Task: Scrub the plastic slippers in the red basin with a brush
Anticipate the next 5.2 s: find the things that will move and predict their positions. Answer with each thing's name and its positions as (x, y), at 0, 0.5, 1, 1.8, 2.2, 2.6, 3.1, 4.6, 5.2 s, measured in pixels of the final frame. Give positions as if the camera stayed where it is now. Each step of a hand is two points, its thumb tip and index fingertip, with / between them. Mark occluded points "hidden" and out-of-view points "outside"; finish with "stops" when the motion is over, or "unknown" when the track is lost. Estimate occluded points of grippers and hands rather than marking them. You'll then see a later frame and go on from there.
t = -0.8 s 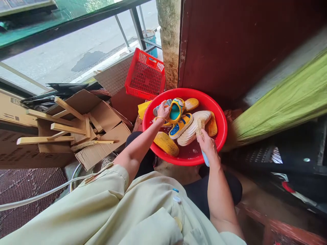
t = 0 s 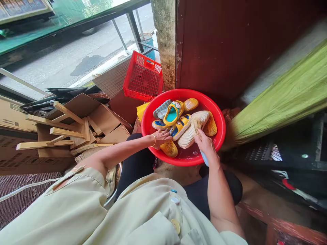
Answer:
scrub brush with blue handle: (201, 142) (200, 142) (202, 141) (186, 134) (187, 132) (190, 132) (191, 140) (191, 150) (207, 142)
yellow clog with cartoon charm: (168, 146) (170, 135) (177, 125) (173, 129) (170, 133) (172, 124) (174, 128) (183, 125) (175, 117)
left hand: (161, 148)/(172, 139) (167, 137)/(174, 127) (177, 116)/(177, 123) (170, 121)/(179, 127) (168, 123)/(178, 128) (173, 123)/(176, 124) (175, 128)/(179, 132) (185, 115)/(187, 116) (182, 105)/(176, 102)
right hand: (196, 137)/(197, 130) (196, 137)/(197, 130) (199, 135)/(200, 128) (185, 139)/(184, 132) (185, 137)/(182, 132) (187, 138)/(185, 130) (188, 137)/(185, 132) (185, 136)/(181, 134) (204, 136)/(205, 129)

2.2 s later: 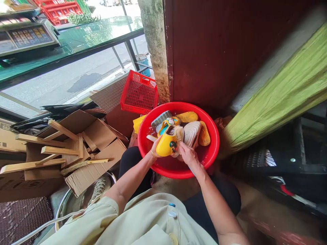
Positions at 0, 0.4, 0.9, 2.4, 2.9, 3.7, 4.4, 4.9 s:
scrub brush with blue handle: (183, 143) (186, 143) (187, 150) (188, 160) (203, 152) (196, 150) (185, 139) (181, 155)
yellow clog with cartoon charm: (167, 144) (168, 136) (170, 140) (179, 137) (170, 129) (175, 129) (174, 136) (169, 141)
left hand: (164, 135)/(174, 139) (169, 135)/(172, 135) (170, 139)/(175, 143) (180, 126)/(181, 127) (176, 117)/(170, 115) (180, 128)/(174, 125) (176, 144)/(175, 132) (177, 142)/(174, 136)
right hand: (181, 148)/(178, 143) (183, 149)/(181, 141) (185, 148)/(181, 142) (181, 147)/(177, 145) (199, 146)/(200, 139) (192, 147)/(195, 141) (182, 138)/(183, 134) (177, 150)/(175, 143)

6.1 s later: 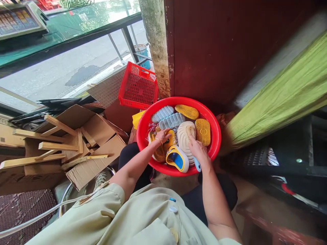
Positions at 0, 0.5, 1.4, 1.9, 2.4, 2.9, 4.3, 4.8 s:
scrub brush with blue handle: (194, 149) (192, 147) (196, 138) (178, 140) (176, 151) (204, 148) (195, 147) (200, 146)
yellow clog with cartoon charm: (169, 140) (168, 128) (176, 124) (176, 124) (168, 126) (163, 126) stops
yellow sandal with blue insole: (177, 159) (177, 159) (177, 159) (177, 159) (177, 159) (177, 159) (171, 149) (166, 138)
left hand: (171, 135)/(171, 130) (168, 123)/(166, 117) (175, 120)/(170, 110) (175, 129)/(174, 118) (166, 130)/(163, 117) (176, 136)/(173, 126) (168, 145)/(171, 136) (158, 133)/(160, 129)
right hand: (190, 143)/(190, 136) (189, 141)/(190, 134) (193, 136)/(195, 127) (179, 135)/(178, 127) (172, 147)/(168, 140) (203, 141)/(203, 135) (192, 142)/(193, 135) (199, 142)/(201, 135)

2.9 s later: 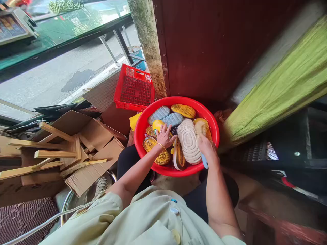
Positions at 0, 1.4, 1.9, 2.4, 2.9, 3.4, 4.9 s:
scrub brush with blue handle: (202, 146) (193, 146) (199, 144) (188, 146) (187, 141) (193, 138) (204, 142)
yellow sandal with blue insole: (178, 154) (167, 151) (161, 142) (167, 139) (172, 137) (168, 136) (165, 134)
left hand: (174, 136)/(170, 126) (166, 146)/(169, 137) (155, 134)/(156, 130) unknown
right hand: (200, 140)/(200, 134) (190, 141)/(191, 134) (197, 140)/(198, 133) (186, 139)/(186, 132) (183, 140)/(182, 133) (190, 135)/(190, 129) (202, 136)/(205, 131)

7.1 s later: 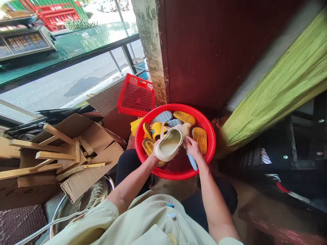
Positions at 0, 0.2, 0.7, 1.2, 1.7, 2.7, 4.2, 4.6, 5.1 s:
scrub brush with blue handle: (189, 148) (191, 158) (196, 149) (185, 156) (206, 166) (194, 156) (208, 150) (196, 145) (184, 155)
cream white clog: (170, 144) (170, 139) (168, 133) (178, 137) (177, 136) (179, 144) (193, 146) stops
yellow slipper with patterned sole: (200, 140) (200, 140) (200, 140) (200, 140) (200, 140) (200, 140) (201, 147) (181, 139) (172, 144)
left hand: (164, 139)/(175, 140) (163, 135)/(174, 135) (161, 132)/(169, 131) (174, 140)/(176, 133) (175, 143)/(173, 131) (185, 148)/(185, 136) (200, 142)/(199, 138) (181, 135)/(181, 128) (175, 149)/(174, 138)
right hand: (185, 142)/(184, 137) (185, 151)/(183, 144) (192, 144)/(189, 138) (180, 147)/(177, 150) (198, 158)/(194, 154) (191, 151)/(189, 148) (205, 145)/(206, 140) (196, 141)/(196, 134) (182, 151)/(180, 144)

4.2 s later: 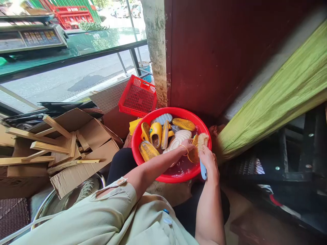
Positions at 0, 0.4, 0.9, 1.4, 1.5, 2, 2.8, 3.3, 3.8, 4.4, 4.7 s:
scrub brush with blue handle: (203, 155) (192, 149) (179, 158) (180, 160) (182, 153) (185, 153) (180, 149) (185, 148) (176, 152) (173, 160) (174, 158)
yellow slipper with patterned sole: (194, 148) (176, 137) (170, 143) (167, 145) (165, 146) (164, 147) (162, 145) hidden hidden (156, 153) (160, 149)
left hand: (196, 146)/(196, 142) (177, 138)/(178, 131) (170, 151)/(171, 140) (170, 147)/(171, 143) (170, 149)/(170, 141) (168, 158)/(169, 142) (166, 147)/(165, 142) unknown
right hand: (201, 150)/(202, 145) (192, 144)/(193, 138) (177, 154)/(176, 146) (176, 155)/(175, 148) (181, 149)/(181, 145) (183, 150)/(182, 144) (179, 147)/(179, 141) (182, 146)/(182, 139) (175, 147)/(173, 141) (171, 154)/(167, 147) (171, 154)/(167, 147)

